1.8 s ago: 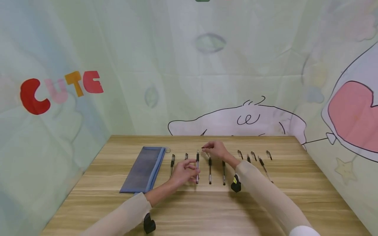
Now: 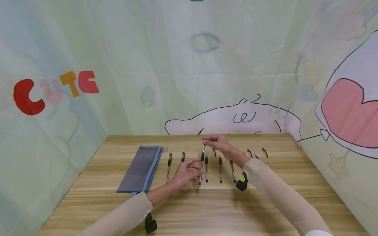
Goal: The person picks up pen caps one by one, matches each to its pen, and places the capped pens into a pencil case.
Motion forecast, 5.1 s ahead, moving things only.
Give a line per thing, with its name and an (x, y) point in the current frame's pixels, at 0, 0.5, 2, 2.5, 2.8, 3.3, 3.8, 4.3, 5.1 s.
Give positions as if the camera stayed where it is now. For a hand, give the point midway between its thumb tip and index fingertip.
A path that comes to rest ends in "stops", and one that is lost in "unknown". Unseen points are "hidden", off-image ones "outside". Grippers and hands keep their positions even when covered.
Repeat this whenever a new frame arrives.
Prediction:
black gel pen: (201, 167) (201, 165) (202, 165) (201, 162) (199, 162) (194, 162) (194, 165) stops
clear pen cap with black clip: (204, 146) (203, 148) (202, 148) (203, 146) (201, 146) (195, 149) (194, 154) stops
left hand: (196, 164) (195, 162) (196, 163) (195, 161) (193, 161) (188, 162) (188, 163) (192, 159) (206, 165)
right hand: (196, 140) (195, 144) (195, 145) (196, 144) (198, 144) (207, 145) (210, 147) (215, 148) (221, 150)

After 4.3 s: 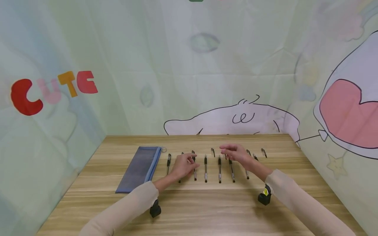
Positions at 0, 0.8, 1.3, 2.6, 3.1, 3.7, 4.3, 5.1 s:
black gel pen: (206, 168) (211, 168) (212, 167) (200, 158) (199, 161) (201, 163) (200, 164) (204, 165)
clear pen cap with black clip: (213, 152) (213, 152) (213, 152) (213, 152) (213, 152) (213, 152) (212, 149) (209, 143)
left hand: (191, 159) (205, 165) (204, 166) (194, 157) (193, 160) (194, 163) (194, 164) (198, 165)
right hand: (214, 149) (220, 150) (222, 151) (220, 150) (213, 146) (206, 147) (205, 149) (201, 142)

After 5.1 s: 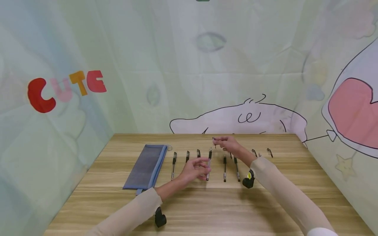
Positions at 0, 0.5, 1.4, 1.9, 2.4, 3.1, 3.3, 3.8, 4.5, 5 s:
clear pen cap with black clip: (214, 142) (212, 143) (211, 146) (212, 146) (210, 144) (210, 144) (210, 144) (210, 147) (211, 150) (211, 150)
left hand: (203, 164) (203, 163) (202, 162) (201, 162) (202, 161) (203, 161) (203, 160) (204, 161) (203, 167) (211, 160)
right hand: (206, 141) (204, 141) (203, 144) (204, 145) (202, 141) (208, 144) (213, 145) (219, 148) (222, 149) (226, 149)

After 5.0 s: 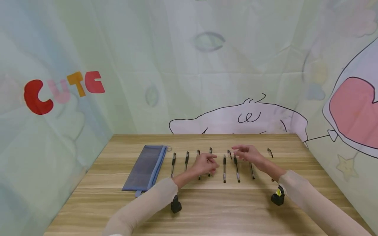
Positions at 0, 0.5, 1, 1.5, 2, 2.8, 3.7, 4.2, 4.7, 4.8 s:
black gel pen: (224, 168) (225, 169) (225, 168) (222, 166) (215, 164) (212, 165) (213, 165) (217, 165) stops
clear pen cap with black clip: (229, 153) (229, 153) (229, 153) (229, 153) (229, 153) (229, 153) (229, 153) (224, 144) (220, 143) (220, 144)
left hand: (211, 161) (219, 166) (219, 167) (216, 164) (209, 163) (204, 163) (207, 164) (210, 164) stops
right hand: (226, 149) (229, 150) (228, 151) (231, 152) (232, 151) (225, 147) (218, 149) (214, 141) stops

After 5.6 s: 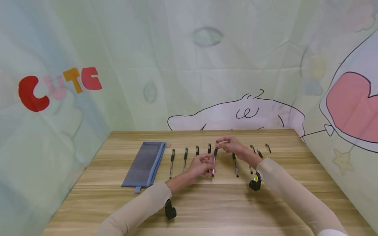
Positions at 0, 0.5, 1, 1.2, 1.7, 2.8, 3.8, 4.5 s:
black gel pen: (214, 161) (214, 160) (214, 158) (215, 159) (217, 156) (220, 157) (222, 160) (222, 160)
left hand: (208, 159) (208, 158) (208, 157) (209, 158) (211, 155) (213, 157) (216, 160) (229, 160)
right hand: (209, 143) (209, 143) (210, 141) (210, 143) (210, 140) (229, 144) (235, 147) (238, 149)

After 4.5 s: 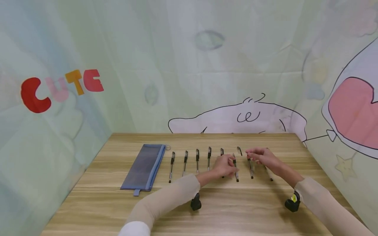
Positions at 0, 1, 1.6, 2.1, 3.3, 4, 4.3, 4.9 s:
black gel pen: (236, 167) (235, 163) (217, 159) (206, 162) (204, 167) (208, 167) (211, 167) (214, 166)
clear pen cap with black clip: (240, 151) (240, 151) (240, 151) (240, 151) (238, 150) (230, 145) (223, 144) (219, 142)
left hand: (229, 164) (228, 160) (211, 157) (199, 160) (198, 165) (202, 165) (204, 164) (208, 164)
right hand: (239, 152) (240, 153) (239, 153) (236, 149) (229, 147) (220, 143) (214, 141) (211, 139)

